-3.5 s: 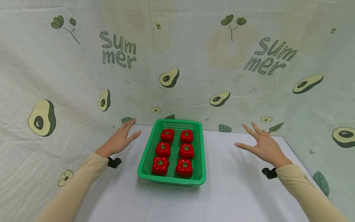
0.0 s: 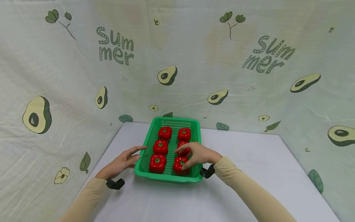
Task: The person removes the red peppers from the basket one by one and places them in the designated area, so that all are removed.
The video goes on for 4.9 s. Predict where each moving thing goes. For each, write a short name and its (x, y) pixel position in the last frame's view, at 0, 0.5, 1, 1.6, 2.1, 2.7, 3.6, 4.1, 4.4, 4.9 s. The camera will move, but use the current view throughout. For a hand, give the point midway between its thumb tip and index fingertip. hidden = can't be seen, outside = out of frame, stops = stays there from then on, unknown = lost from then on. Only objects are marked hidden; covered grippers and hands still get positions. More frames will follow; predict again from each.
red bell pepper: (181, 166) (181, 166) (181, 166) (181, 166) (180, 164) (182, 160) (190, 150) (197, 138) (203, 133) (212, 129)
right hand: (179, 163) (178, 165) (179, 167) (178, 167) (178, 165) (180, 161) (188, 149) (197, 136) (203, 130) (212, 125)

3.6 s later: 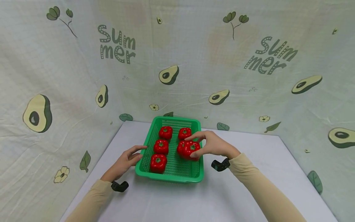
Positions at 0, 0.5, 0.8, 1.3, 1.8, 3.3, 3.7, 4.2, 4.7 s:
red bell pepper: (191, 150) (198, 139) (204, 134) (213, 130) (216, 133) (217, 140) stops
right hand: (190, 149) (198, 136) (205, 130) (213, 126) (217, 128) (218, 135) stops

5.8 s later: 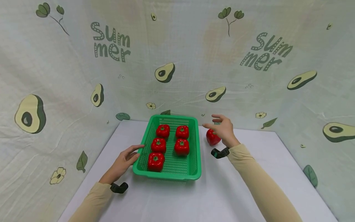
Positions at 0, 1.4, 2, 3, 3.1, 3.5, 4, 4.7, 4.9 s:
right hand: (211, 120) (182, 134) (177, 140) (176, 145) (176, 145) (176, 146) (175, 144) (176, 141) (176, 141)

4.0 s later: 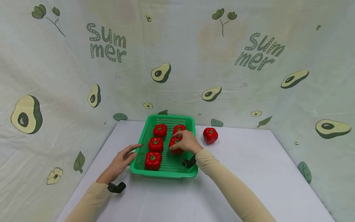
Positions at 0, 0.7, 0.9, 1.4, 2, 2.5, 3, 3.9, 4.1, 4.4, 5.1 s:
red bell pepper: (176, 146) (177, 143) (177, 142) (179, 140) (184, 133) (192, 127) (201, 122) (219, 122) (222, 123) (225, 124) (228, 130)
right hand: (172, 143) (172, 141) (172, 140) (174, 137) (180, 130) (188, 124) (198, 117) (219, 116) (223, 117) (226, 118) (230, 125)

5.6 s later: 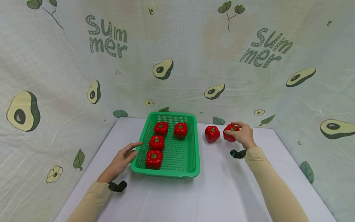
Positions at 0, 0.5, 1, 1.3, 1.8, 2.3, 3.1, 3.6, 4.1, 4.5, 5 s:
right hand: (233, 127) (231, 131) (230, 132) (230, 133) (230, 133) (230, 132) (232, 126) (226, 122) (213, 118) (200, 118) (187, 120)

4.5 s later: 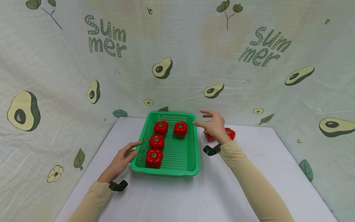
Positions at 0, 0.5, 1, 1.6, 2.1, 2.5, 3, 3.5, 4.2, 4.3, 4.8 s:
red bell pepper: (180, 129) (180, 129) (180, 129) (180, 129) (180, 129) (180, 129) (179, 130) (178, 129) (179, 127) (179, 125) (184, 121)
right hand: (199, 117) (186, 119) (180, 122) (176, 123) (176, 126) (176, 126) (176, 126) (176, 126) (176, 122) (176, 122) (181, 117)

